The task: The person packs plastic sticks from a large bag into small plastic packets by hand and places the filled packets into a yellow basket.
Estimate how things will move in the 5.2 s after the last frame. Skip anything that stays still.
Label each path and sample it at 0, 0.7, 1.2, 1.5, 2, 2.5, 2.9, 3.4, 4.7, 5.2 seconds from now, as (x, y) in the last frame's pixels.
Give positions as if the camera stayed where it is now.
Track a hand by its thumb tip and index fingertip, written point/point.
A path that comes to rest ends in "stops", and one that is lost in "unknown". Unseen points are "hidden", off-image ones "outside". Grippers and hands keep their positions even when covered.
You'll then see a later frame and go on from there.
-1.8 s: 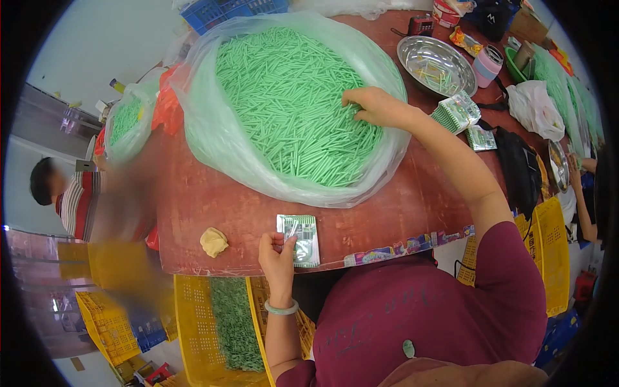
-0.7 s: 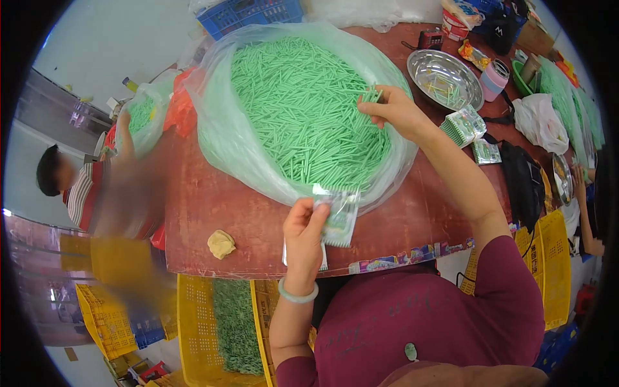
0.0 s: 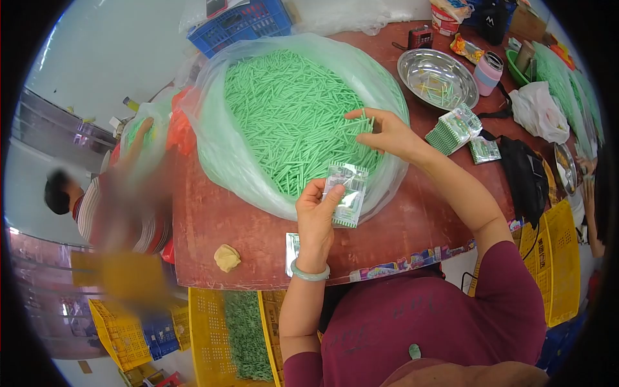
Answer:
small green-and-silver plastic packet: (345, 194) (347, 175) (343, 189) (344, 190) (348, 184) (345, 163) (337, 152) (166, 312) hidden hidden
bunch of green plastic sticks: (366, 125) (365, 134) (359, 131) (354, 137) (350, 152) hidden hidden hidden hidden hidden
left hand: (339, 186)/(334, 181) (340, 164)/(341, 165) (332, 186)/(336, 182) (332, 185)/(337, 180) (340, 177)/(341, 168) (348, 159)/(344, 144) (330, 143)/(322, 127) (166, 313)/(157, 306) (165, 297)/(160, 296) (302, 254)/(288, 250)
right hand: (360, 140)/(347, 120) (359, 145)/(355, 141) (354, 130)/(349, 127) (349, 138)/(345, 134) (344, 160)/(337, 152) (347, 143)/(328, 107) (345, 137)/(325, 107) (289, 208)/(262, 189) (364, 151)/(360, 149) (367, 139)/(359, 138)

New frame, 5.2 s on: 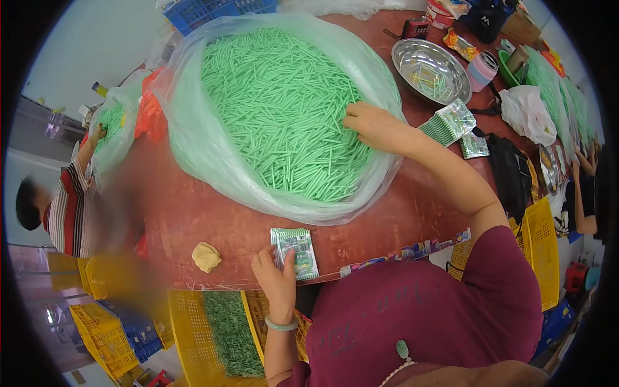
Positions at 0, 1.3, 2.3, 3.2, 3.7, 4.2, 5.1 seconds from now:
small green-and-silver plastic packet: (295, 253) (280, 248) (331, 186) (335, 152) (185, 302) hidden hidden
bunch of green plastic sticks: hidden (355, 103) (353, 125) hidden hidden hidden hidden
left hand: (291, 252)/(275, 248) (262, 240)/(266, 228) (321, 179)/(322, 171) (317, 137)/(323, 130) (183, 312)/(173, 306) (197, 277)/(198, 277) (173, 287)/(170, 281)
right hand: (361, 129)/(353, 128) (350, 116)/(350, 111) (345, 131)/(343, 124) (345, 153)/(319, 120) (381, 236)/(365, 227) (378, 227)/(370, 224) (361, 139)/(347, 138)

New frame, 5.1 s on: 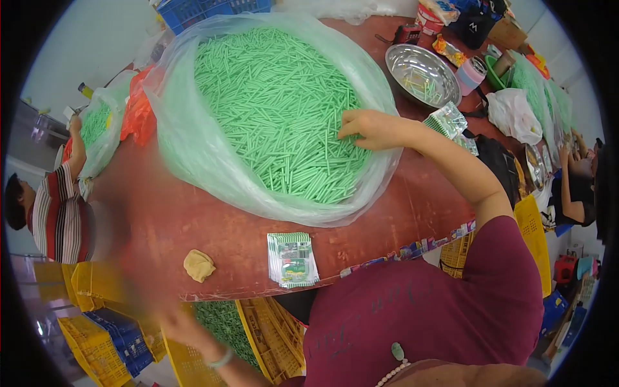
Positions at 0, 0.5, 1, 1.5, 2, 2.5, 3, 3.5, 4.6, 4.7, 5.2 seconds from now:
small green-and-silver plastic packet: (294, 259) (294, 259) (294, 259) (293, 258) (293, 260) (293, 259) (292, 259) (289, 262) (304, 258) (304, 256) (328, 207)
bunch of green plastic sticks: hidden hidden hidden hidden hidden hidden hidden hidden (349, 121) (353, 121) (361, 113)
left hand: (167, 299)/(164, 293) (290, 256)/(274, 254) (291, 259)/(272, 260) (285, 260)/(277, 267) (285, 262)/(279, 268) (285, 263)/(278, 268) (279, 266)/(272, 270) (277, 274)/(271, 275) (300, 247)/(300, 234) (298, 246)/(298, 234) (318, 198)/(319, 194)
right hand: (360, 140)/(346, 139) (359, 148)/(347, 140) (370, 141)/(347, 138) (367, 147)/(361, 142) (368, 148)/(363, 146) (370, 148)/(366, 145) (354, 139)/(343, 127) (359, 149)/(345, 128) (351, 133)/(347, 124) (352, 129)/(347, 118) (356, 118)/(353, 114)

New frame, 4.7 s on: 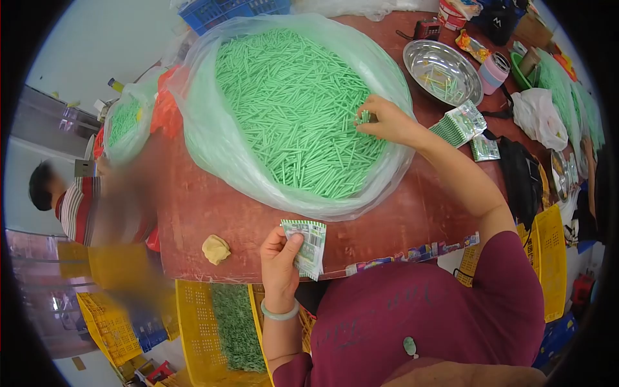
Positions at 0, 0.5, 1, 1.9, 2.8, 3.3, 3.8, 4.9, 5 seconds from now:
small green-and-silver plastic packet: (305, 248) (332, 203) (337, 189) (341, 150) hidden hidden hidden hidden hidden
bunch of green plastic sticks: (364, 119) (364, 112) (338, 150) hidden hidden hidden hidden hidden hidden
left hand: (299, 237)/(300, 226) (320, 193)/(322, 190) (324, 181)/(326, 174) (330, 138)/(332, 123) (204, 274)/(207, 270) (175, 280)/(177, 282) (188, 261)/(182, 255) (292, 250)/(278, 245) (294, 250)/(278, 246)
right hand: (362, 127)/(358, 117) (357, 117)/(356, 114) (334, 163)/(329, 154) (347, 140)/(324, 113) (333, 147)/(325, 134) (367, 142)/(358, 135) (371, 130)/(358, 125) (373, 147)/(362, 139) (372, 147)/(361, 137)

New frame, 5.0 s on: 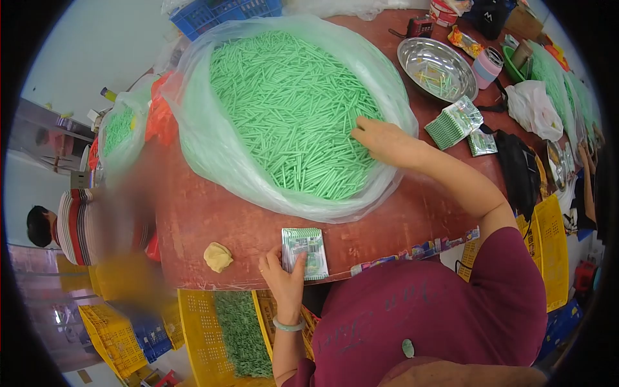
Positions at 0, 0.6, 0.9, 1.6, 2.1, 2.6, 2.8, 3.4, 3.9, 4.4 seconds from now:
left hand: (298, 254)/(282, 250) (295, 256)/(285, 254) (294, 255)/(285, 255) (300, 257)/(285, 255) (294, 256)/(291, 260) (293, 256)/(290, 260) (294, 256)/(291, 259) (293, 257)/(290, 260) stops
right hand: (372, 146)/(361, 137) (372, 129)/(357, 125) (368, 120)/(372, 122) (354, 121)/(361, 107) (357, 121)/(361, 107) (357, 119)/(359, 108) (356, 118)/(358, 106) (358, 105)/(360, 99) (353, 140)/(348, 134) (365, 143)/(348, 123)

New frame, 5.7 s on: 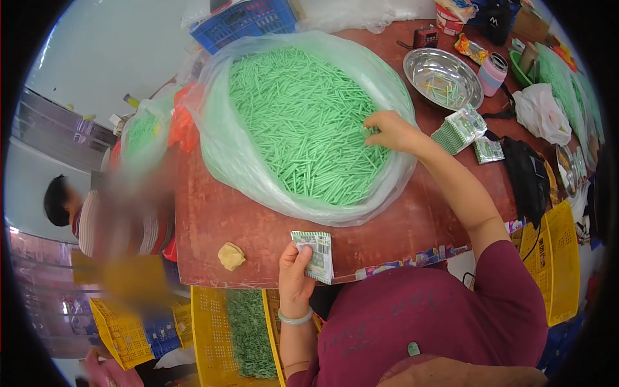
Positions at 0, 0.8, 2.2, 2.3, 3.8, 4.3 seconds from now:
small green-and-silver plastic packet: (313, 255) (335, 197) (203, 272) (181, 294) hidden hidden
bunch of green plastic sticks: (371, 133) (352, 135) hidden hidden hidden hidden
left hand: (307, 248)/(310, 239) (324, 193)/(327, 191) (205, 278)/(196, 272) (184, 297)/(178, 292) (283, 265)/(275, 257) (325, 260)/(295, 245)
right hand: (368, 143)/(367, 130) (347, 146)/(344, 137) (297, 200)/(269, 184) (299, 178)/(281, 163) (374, 152)/(371, 144) (367, 157)/(348, 140)

